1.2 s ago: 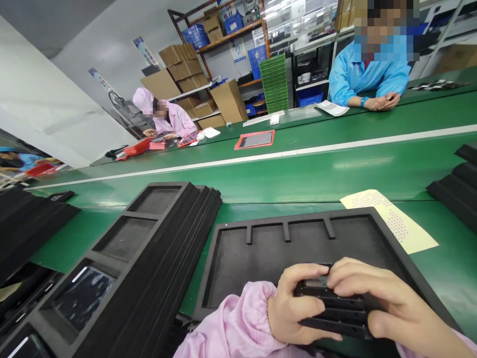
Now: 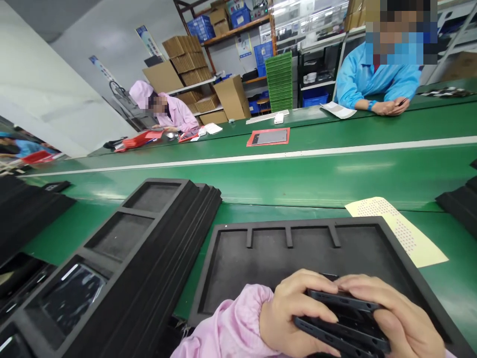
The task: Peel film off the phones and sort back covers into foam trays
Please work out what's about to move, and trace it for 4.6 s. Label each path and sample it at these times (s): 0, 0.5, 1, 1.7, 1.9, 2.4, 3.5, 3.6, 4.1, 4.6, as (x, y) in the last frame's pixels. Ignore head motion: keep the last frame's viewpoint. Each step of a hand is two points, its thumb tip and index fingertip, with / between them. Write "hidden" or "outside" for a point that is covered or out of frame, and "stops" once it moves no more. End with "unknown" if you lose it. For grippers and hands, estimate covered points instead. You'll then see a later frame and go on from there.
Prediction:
stack of black phones: (343, 318) (337, 318) (331, 316) (333, 307) (332, 307) (336, 310) (355, 349) (355, 348) (353, 337) (353, 336)
left hand: outside/(335, 326) outside/(326, 334) outside/(320, 327) outside/(324, 312) outside/(325, 308) outside/(329, 310) outside/(344, 313) outside/(344, 314) outside/(340, 307) outside/(342, 306)
right hand: (381, 314)/(349, 298) (379, 343)/(345, 308) (366, 331)/(339, 302) (363, 294)/(341, 287) (364, 283)/(342, 282) (366, 286)/(342, 280) outside/(355, 335) outside/(354, 332) outside/(351, 324) outside/(352, 322)

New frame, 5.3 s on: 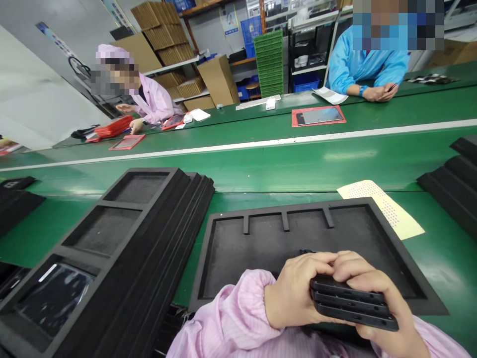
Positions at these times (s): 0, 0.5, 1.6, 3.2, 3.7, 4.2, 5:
stack of black phones: (352, 301) (348, 286) (346, 295) hidden (341, 285) (346, 283) (345, 289)
left hand: (370, 347)/(339, 276) (364, 323)/(337, 266) (345, 304)/(337, 282) unknown
right hand: (366, 331)/(351, 290) (361, 307)/(349, 277) (356, 318)/(349, 288) (390, 217)/(389, 218) (390, 215)/(393, 220) (410, 201)/(419, 213) (332, 275)/(337, 291)

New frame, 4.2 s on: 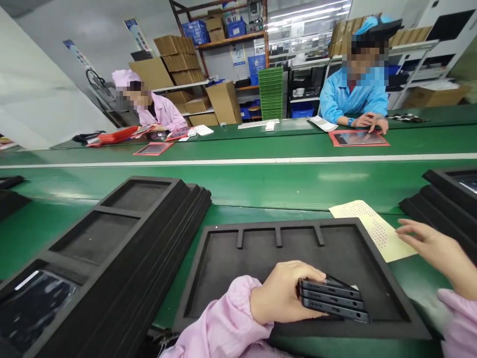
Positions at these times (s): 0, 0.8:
left hand: (335, 320)/(328, 287) (330, 309)/(325, 298)
right hand: (390, 223)/(400, 235) (319, 287)/(323, 304)

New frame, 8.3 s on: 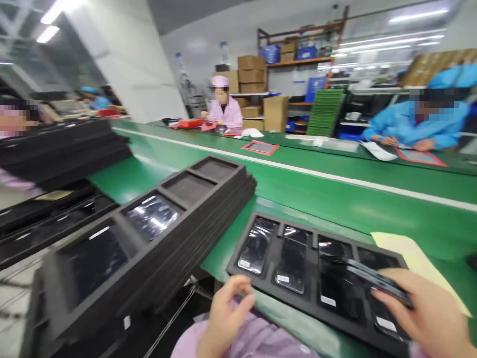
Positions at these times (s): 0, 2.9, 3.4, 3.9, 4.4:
stack of black phones: (376, 280) hidden (258, 265) (306, 269) (303, 268)
black foam tray: (170, 201) (305, 262) (330, 292) (331, 287) (331, 287)
right hand: (377, 288)/(370, 279) (327, 243)/(326, 243) (326, 228)/(333, 234) (302, 240)/(299, 228) (306, 242)/(297, 232)

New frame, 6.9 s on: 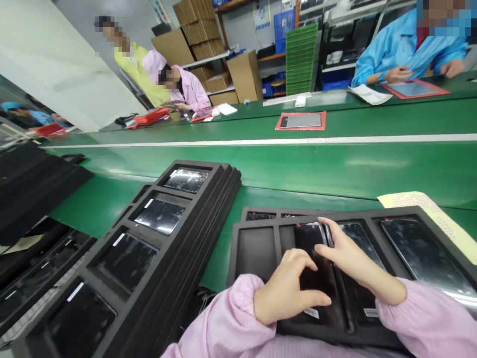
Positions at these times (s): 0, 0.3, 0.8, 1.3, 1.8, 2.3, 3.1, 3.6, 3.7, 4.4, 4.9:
stack of black phones: (322, 273) (323, 298) (352, 305) (345, 312) (319, 292) (271, 279) (320, 290) (313, 290) (307, 293) (313, 294) (317, 298)
black phone with film: hidden hidden hidden hidden hidden (300, 271) (293, 251) (293, 251) (293, 251) hidden hidden
left hand: (326, 294)/(310, 264) (321, 312)/(339, 281) outside/(370, 334) (363, 352)/(361, 322) (306, 268)/(311, 256) (277, 261)/(277, 252) (318, 328)/(321, 295) (303, 278)/(310, 284) (291, 260)/(309, 272) (296, 260)/(308, 261) (301, 268)/(315, 263)
right hand: (314, 244)/(314, 218) (327, 255)/(318, 217) (391, 337)/(356, 340) outside (317, 248)/(329, 264) (306, 258)/(316, 261) (339, 260)/(327, 271) outside/(306, 342) (333, 308)/(314, 304) (309, 243)/(319, 254) (320, 249)/(326, 259)

